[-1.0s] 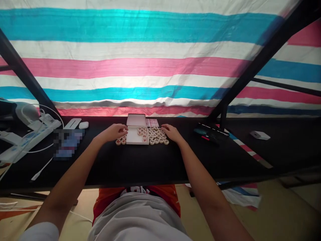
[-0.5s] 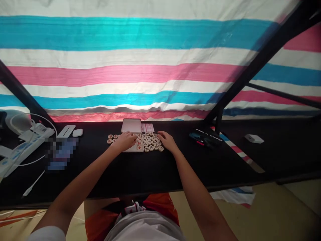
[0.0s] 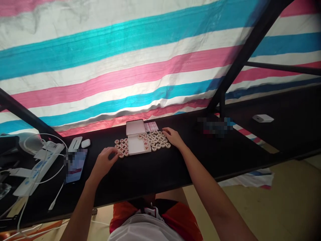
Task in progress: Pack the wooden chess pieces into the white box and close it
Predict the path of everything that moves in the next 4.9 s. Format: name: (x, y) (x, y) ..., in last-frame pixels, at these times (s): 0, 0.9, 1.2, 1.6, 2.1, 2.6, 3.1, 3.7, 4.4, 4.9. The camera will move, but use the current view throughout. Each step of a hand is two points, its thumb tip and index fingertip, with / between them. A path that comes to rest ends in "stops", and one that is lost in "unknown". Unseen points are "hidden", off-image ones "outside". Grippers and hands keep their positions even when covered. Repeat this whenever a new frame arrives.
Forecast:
red-marked wooden chess piece: (146, 147) (146, 147) (146, 147) (146, 147) (146, 147) (146, 147) (145, 147) (145, 151) (139, 160) (137, 172)
left hand: (118, 152)/(118, 153) (114, 163)/(116, 157) (114, 162)/(115, 157) (134, 173)/(136, 168) (134, 174)/(137, 169) (134, 174)/(137, 169) (134, 174)/(137, 169) (134, 174)/(137, 169) (133, 173)/(135, 165) (134, 174)/(135, 165)
right hand: (163, 131)/(162, 130) (168, 137)/(166, 135) (169, 141)/(165, 137) (147, 165)/(142, 163) (150, 161)/(146, 153) (149, 161)/(145, 150) (145, 157)/(144, 150) (146, 158)/(143, 151) (144, 165)/(136, 161) (141, 173)/(135, 167)

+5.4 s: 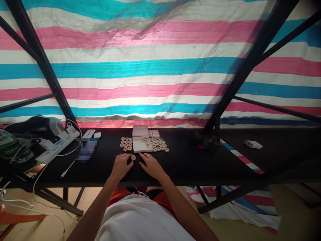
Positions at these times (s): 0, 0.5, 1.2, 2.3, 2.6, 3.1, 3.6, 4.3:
red-marked wooden chess piece: (133, 157) (120, 149) (121, 147) stops
red-marked wooden chess piece: hidden hidden (145, 144) (139, 154) (139, 155) (136, 157) (117, 138) (120, 139)
left hand: (130, 160)/(131, 156) (119, 152)/(118, 144) (122, 151)/(123, 147) (134, 161)/(137, 161) (133, 159)/(136, 157) (135, 162)/(137, 159) (117, 140)/(117, 139) (119, 139)/(123, 137)
right hand: (140, 162)/(137, 154) (141, 155)/(144, 144) (141, 153)/(142, 146) (142, 161)/(136, 156) (144, 162)/(139, 163) (145, 159)/(140, 159) stops

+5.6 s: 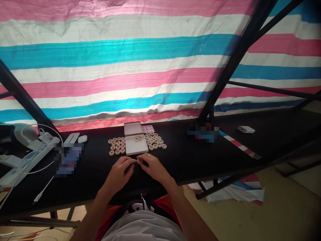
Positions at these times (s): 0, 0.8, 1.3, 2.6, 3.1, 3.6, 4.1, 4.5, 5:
red-marked wooden chess piece: (138, 161) (134, 165) (128, 172) (118, 139) hidden hidden hidden hidden hidden
red-marked wooden chess piece: hidden hidden (138, 139) (138, 139) (136, 138) (104, 142) (108, 149) (108, 147) (108, 144)
left hand: (132, 166)/(137, 162) (134, 169)/(137, 167) (125, 171)/(126, 167) (118, 138)/(120, 138) (136, 140)/(136, 141) (104, 143)/(101, 143) (108, 152)/(107, 147) (133, 139)/(135, 136) (140, 137)/(138, 137)
right hand: (140, 161)/(136, 158) (141, 168)/(136, 162) (141, 166)/(137, 163) stops

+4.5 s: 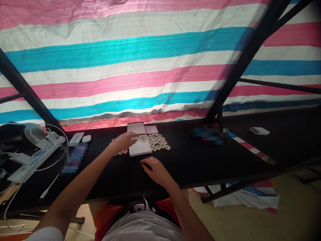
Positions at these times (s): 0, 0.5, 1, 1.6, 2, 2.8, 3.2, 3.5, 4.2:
red-marked wooden chess piece: (143, 139) (142, 137) (143, 135) (109, 151) stops
left hand: (135, 140)/(137, 137) (143, 138)/(141, 137) (143, 138)/(143, 138) (108, 153)/(108, 153) (108, 155)/(110, 153) (135, 163)/(138, 158) (133, 165)/(137, 156) (133, 165)/(137, 157) (134, 165)/(137, 159)
right hand: (143, 165)/(139, 163) (143, 165)/(139, 164) (143, 165)/(139, 164) (144, 165)/(139, 163) (143, 166)/(139, 163) (145, 163)/(141, 157) (155, 155)/(153, 149) (152, 157)/(151, 151) (153, 157)/(152, 155)

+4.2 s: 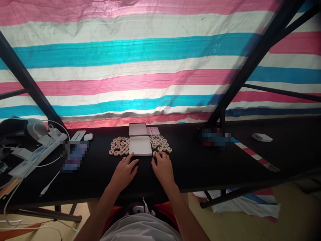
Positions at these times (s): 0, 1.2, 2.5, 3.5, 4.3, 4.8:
dark-marked wooden chess piece: (155, 154) (148, 143) (147, 139) stops
dark-marked wooden chess piece: hidden hidden (158, 152) (138, 139) stops
right hand: (155, 159)/(154, 156) (147, 143)/(147, 144) (160, 156)/(155, 154) (139, 143)/(139, 142) (156, 153)/(152, 148) (156, 154)/(153, 152)

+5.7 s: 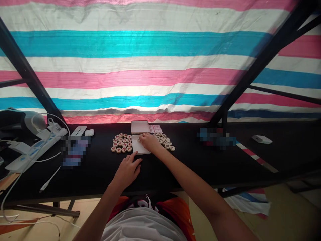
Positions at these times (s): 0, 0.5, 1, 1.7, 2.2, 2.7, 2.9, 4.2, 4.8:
dark-marked wooden chess piece: hidden hidden hidden (159, 147) (159, 161) (144, 164) (143, 165) (134, 138) (134, 138)
dark-marked wooden chess piece: (173, 149) (173, 149) (173, 149) (173, 149) (173, 149) (173, 149) (173, 149) (172, 151) (150, 143)
left hand: (138, 166)/(142, 161) (138, 166)/(142, 161) (138, 165)/(141, 160) (138, 165)/(142, 161) (138, 168)/(142, 169) (143, 170)/(146, 166) (144, 171)/(145, 168) (145, 171)/(148, 170) (140, 166)/(144, 156)
right hand: (142, 141)/(141, 140) (144, 144)/(140, 144) (163, 145)/(158, 141) (158, 150)/(155, 147) (160, 164)/(157, 163) (147, 167)/(144, 161) (147, 168)/(144, 163) (173, 156)/(171, 151) (151, 143)/(151, 143)

